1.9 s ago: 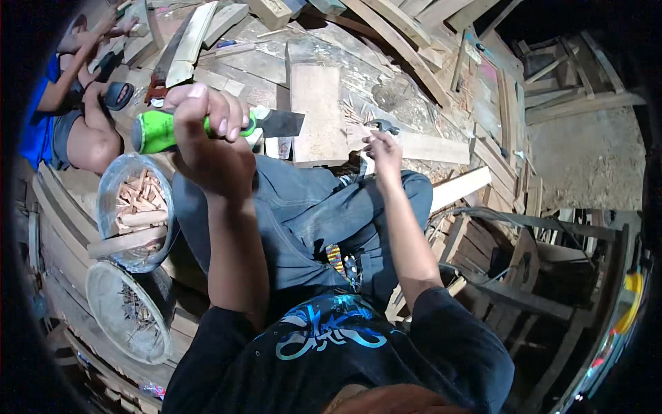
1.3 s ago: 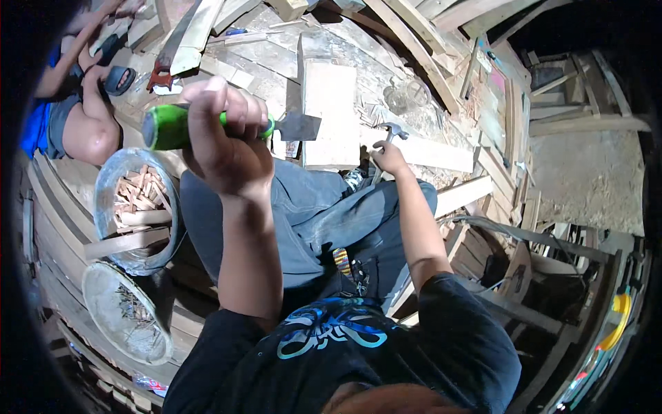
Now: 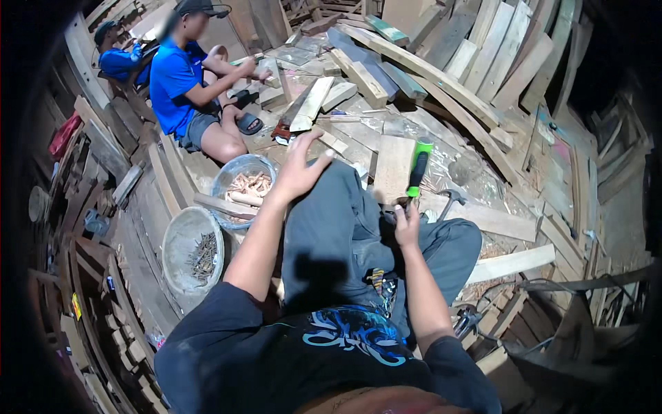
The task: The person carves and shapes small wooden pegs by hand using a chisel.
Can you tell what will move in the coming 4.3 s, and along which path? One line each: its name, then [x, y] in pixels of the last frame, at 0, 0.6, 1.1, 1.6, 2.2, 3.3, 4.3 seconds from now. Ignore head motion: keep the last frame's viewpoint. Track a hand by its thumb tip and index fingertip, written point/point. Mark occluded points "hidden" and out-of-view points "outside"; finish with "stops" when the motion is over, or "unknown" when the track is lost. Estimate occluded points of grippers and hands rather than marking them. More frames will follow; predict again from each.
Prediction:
green-handled chisel: [417, 178] [426, 179] [399, 186] [421, 194] [381, 151] [390, 162] [361, 154]
left hand: [330, 156]/[324, 138] [298, 169]/[309, 165] [290, 141]/[290, 132] [432, 190]/[426, 188] [391, 148]/[392, 155] [402, 156]/[400, 166] [380, 146]/[379, 154]
right hand: [395, 202]/[394, 201] [400, 201]/[396, 200] [390, 205]/[391, 200] [398, 217]/[401, 206] [381, 148]/[382, 142] [251, 189]/[253, 185] [410, 168]/[407, 161]

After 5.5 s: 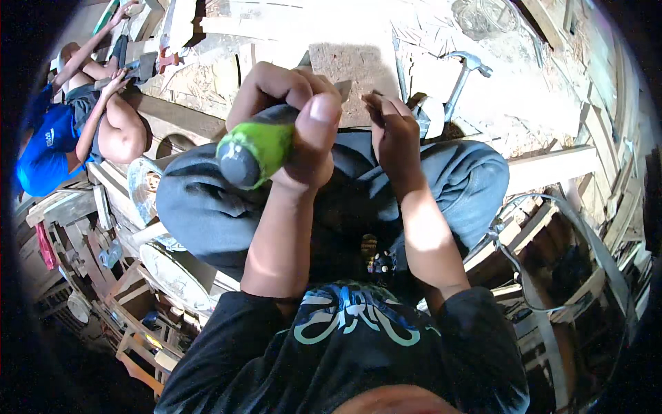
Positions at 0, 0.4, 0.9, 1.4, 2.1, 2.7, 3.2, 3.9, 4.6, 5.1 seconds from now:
green-handled chisel: [271, 140] [308, 122] [261, 123] [280, 139] [321, 136] [328, 138] [296, 128] [266, 124] [301, 138] [305, 137]
small wooden peg: [371, 101] [370, 102] [369, 102] [372, 107] hidden hidden [369, 102] [367, 95] [378, 113] [374, 111]
left hand: [326, 91]/[305, 93] [351, 98]/[330, 91] [286, 84]/[279, 96] [343, 109]/[325, 104] [359, 115]/[339, 111] [372, 120]/[349, 117] [346, 105]/[330, 103] [298, 84]/[290, 95] [363, 114]/[347, 113] [365, 129]/[343, 120]

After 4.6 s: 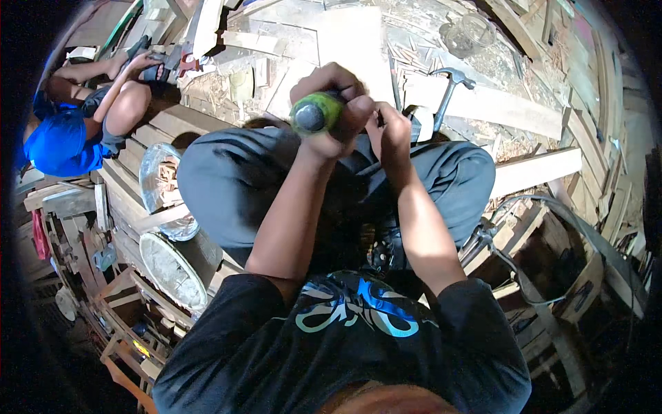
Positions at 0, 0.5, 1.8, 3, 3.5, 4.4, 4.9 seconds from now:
green-handled chisel: [320, 111] [324, 107] [314, 126] [326, 102] [276, 83] [273, 67] [275, 89]
small wooden peg: [376, 116] [373, 116] [361, 109] [363, 107] [368, 98] [386, 110] [369, 107]
left hand: [368, 91]/[355, 96] [369, 100]/[352, 99] [372, 105]/[349, 102] [366, 91]/[354, 96] [279, 53]/[273, 62] [272, 19]/[270, 30] [294, 51]/[289, 68]
right hand: [371, 112]/[373, 106] [367, 111]/[371, 108] [355, 112]/[361, 102] [357, 111]/[358, 103] [372, 101]/[373, 92] [389, 110]/[390, 105] [378, 110]/[378, 103]

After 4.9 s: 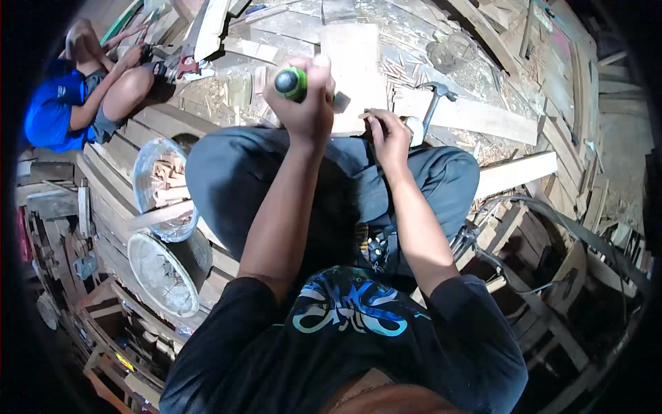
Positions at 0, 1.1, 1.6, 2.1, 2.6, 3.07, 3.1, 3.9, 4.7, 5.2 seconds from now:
green-handled chisel: [300, 87] [322, 95] [336, 97] [318, 98] [318, 93] [328, 97] [324, 95] [296, 99] [319, 100] [317, 94]
left hand: [321, 55]/[313, 70] [341, 74]/[332, 72] [353, 78]/[348, 88] [348, 74]/[339, 82] [340, 72]/[333, 75] [344, 73]/[341, 79] [342, 73]/[340, 79] [315, 69]/[315, 78] [352, 75]/[347, 84] [347, 77]/[345, 85]
right hand: [373, 117]/[374, 111] [372, 128]/[367, 122] stops

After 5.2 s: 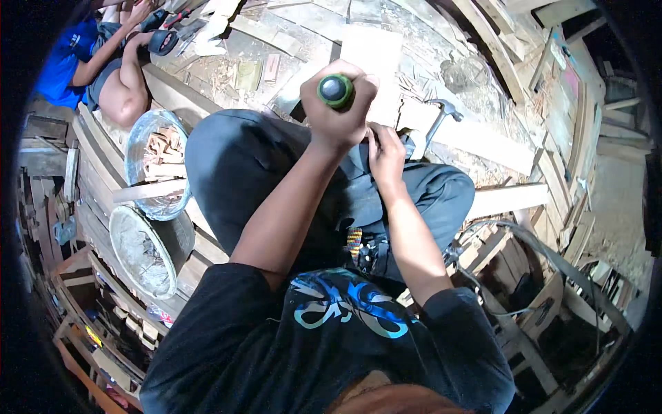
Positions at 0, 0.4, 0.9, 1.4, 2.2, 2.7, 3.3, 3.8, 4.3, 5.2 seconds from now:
green-handled chisel: [336, 92] [350, 95] [342, 86] [355, 87] [282, 79] [343, 80] [348, 101] [365, 105] [336, 98] [364, 122]
left hand: [370, 81]/[366, 88] [372, 77]/[372, 88] [376, 73]/[375, 84] [383, 80]/[378, 87] [308, 49]/[308, 58] [370, 68]/[366, 77] [382, 91]/[373, 102] [393, 100]/[382, 105] [358, 79]/[351, 82] [393, 109]/[383, 115]

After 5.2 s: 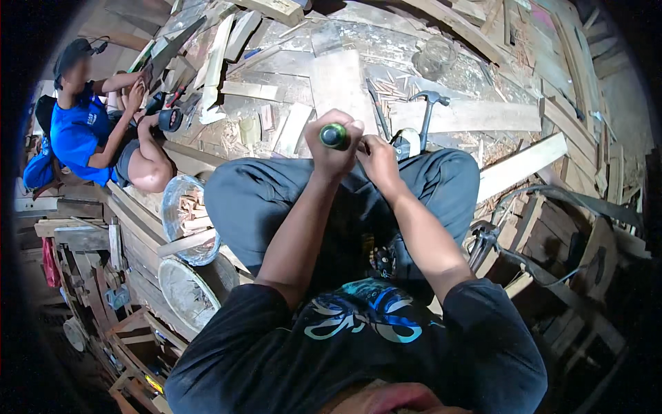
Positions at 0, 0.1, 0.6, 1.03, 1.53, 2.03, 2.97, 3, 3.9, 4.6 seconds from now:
green-handled chisel: [334, 137] [330, 129] [345, 135] [308, 126] [310, 127] [311, 127] [334, 132] [335, 131] [330, 128] [315, 122]
left hand: [353, 117]/[348, 125] [351, 116]/[347, 124] [361, 119]/[357, 126] [313, 102]/[308, 108] [319, 102]/[314, 111] [323, 103]/[316, 110] [338, 112]/[332, 117] [343, 111]/[337, 116] [346, 110]/[341, 119] [332, 103]/[328, 109]

